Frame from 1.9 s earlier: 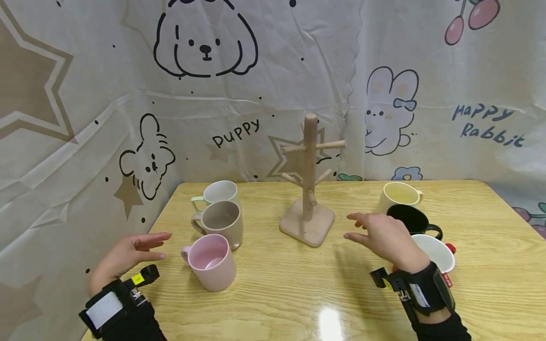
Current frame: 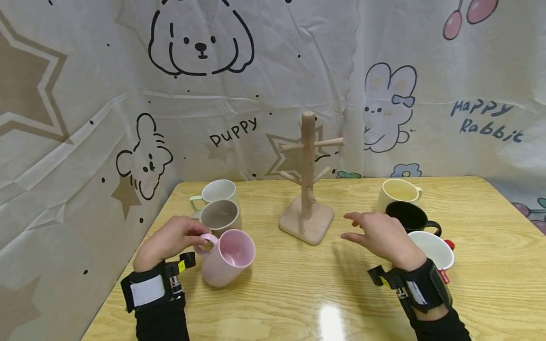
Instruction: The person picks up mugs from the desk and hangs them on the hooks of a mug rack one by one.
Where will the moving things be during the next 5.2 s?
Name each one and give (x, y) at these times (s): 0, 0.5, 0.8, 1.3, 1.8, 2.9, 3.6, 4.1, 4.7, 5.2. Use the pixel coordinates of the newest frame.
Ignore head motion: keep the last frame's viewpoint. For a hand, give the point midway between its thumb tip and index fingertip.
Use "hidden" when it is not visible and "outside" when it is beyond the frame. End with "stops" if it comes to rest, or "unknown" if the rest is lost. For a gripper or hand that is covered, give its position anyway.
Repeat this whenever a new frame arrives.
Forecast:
pink mug: (228, 258) (254, 250) (267, 253) (290, 253) (320, 257) (322, 258) (318, 244) (320, 242) (330, 233) (334, 225)
left hand: (208, 239) (228, 235) (239, 235) (262, 232) (291, 235) (287, 236) (283, 227) (285, 228) (276, 212) (275, 208)
right hand: (336, 225) (336, 225) (336, 225) (335, 226) (338, 224) (339, 211) (309, 223) (308, 227) (320, 220) (330, 214)

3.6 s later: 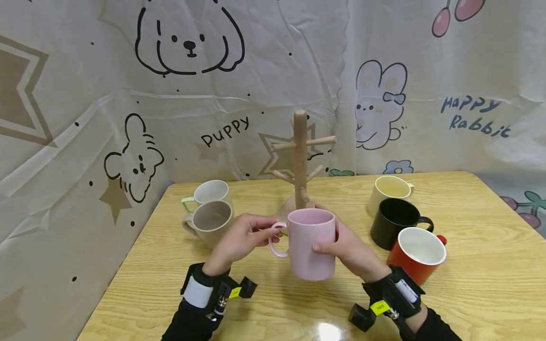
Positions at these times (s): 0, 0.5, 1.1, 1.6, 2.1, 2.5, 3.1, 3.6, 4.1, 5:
pink mug: (311, 244) (313, 243) (323, 233) (327, 225) (323, 224) (320, 224) (316, 219) (312, 219) (307, 219) (307, 217)
left hand: (276, 227) (279, 228) (269, 213) stops
right hand: (302, 223) (301, 226) (314, 219) (324, 213) (320, 213) (319, 212) (314, 209) (312, 207) (307, 212) (307, 215)

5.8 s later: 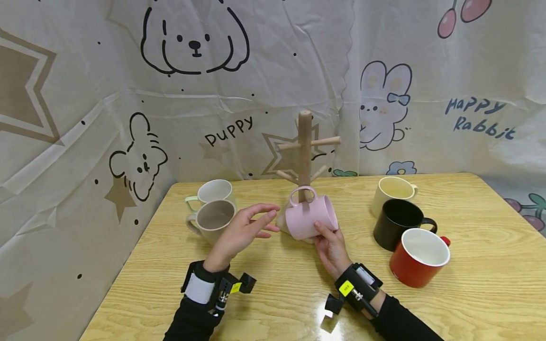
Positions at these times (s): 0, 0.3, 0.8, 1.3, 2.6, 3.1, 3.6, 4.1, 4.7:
pink mug: (311, 217) (310, 217) (310, 217) (310, 217) (310, 217) (310, 217) (310, 217) (310, 215) (298, 208)
wooden mug rack: (305, 180) (305, 180) (305, 180) (305, 180) (305, 180) (305, 180) (305, 179) (313, 177) (316, 177)
right hand: (311, 214) (318, 210) (338, 205) (350, 188) (342, 198) (306, 115) (293, 126) (303, 124) (310, 124)

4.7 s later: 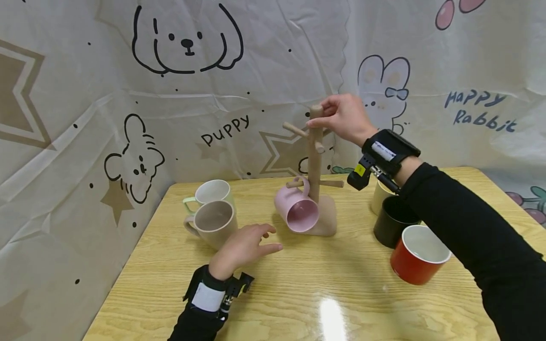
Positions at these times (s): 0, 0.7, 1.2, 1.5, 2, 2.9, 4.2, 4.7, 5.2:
pink mug: (296, 207) (282, 193) stops
left hand: (274, 237) (272, 237) (272, 238) (273, 239) (272, 238) (271, 238) (268, 238) (267, 238) (238, 225)
right hand: (307, 121) (300, 123) (299, 124) (298, 123) (305, 100) (362, 171) (353, 218) stops

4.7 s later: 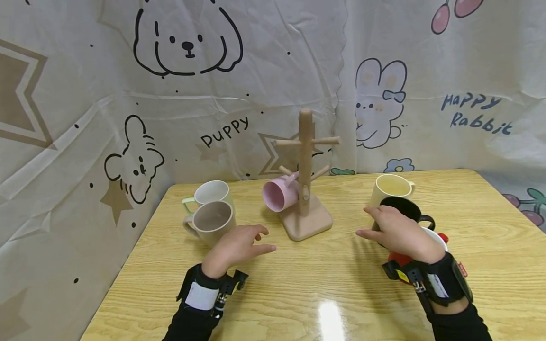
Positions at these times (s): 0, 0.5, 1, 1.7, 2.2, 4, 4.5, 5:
taupe mug: (214, 223) (214, 223) (214, 223) (214, 223) (215, 225) (235, 229) (252, 227) (283, 225)
left hand: (266, 238) (237, 225) (182, 213) (181, 215) (189, 219) (207, 215) (221, 210) (248, 210)

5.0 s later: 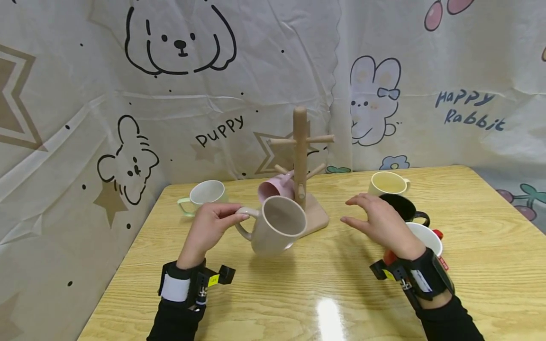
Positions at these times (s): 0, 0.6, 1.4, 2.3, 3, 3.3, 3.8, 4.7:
taupe mug: (278, 224) (294, 242) (299, 240) (303, 239) (320, 227) (322, 223) (321, 220) (311, 215)
left hand: (244, 210) (258, 219) (262, 218) (269, 219) (258, 215) (259, 217) (260, 218) (264, 221)
right hand: (337, 210) (336, 209) (299, 219) (294, 226) (316, 217) (317, 212) (317, 210) (310, 208)

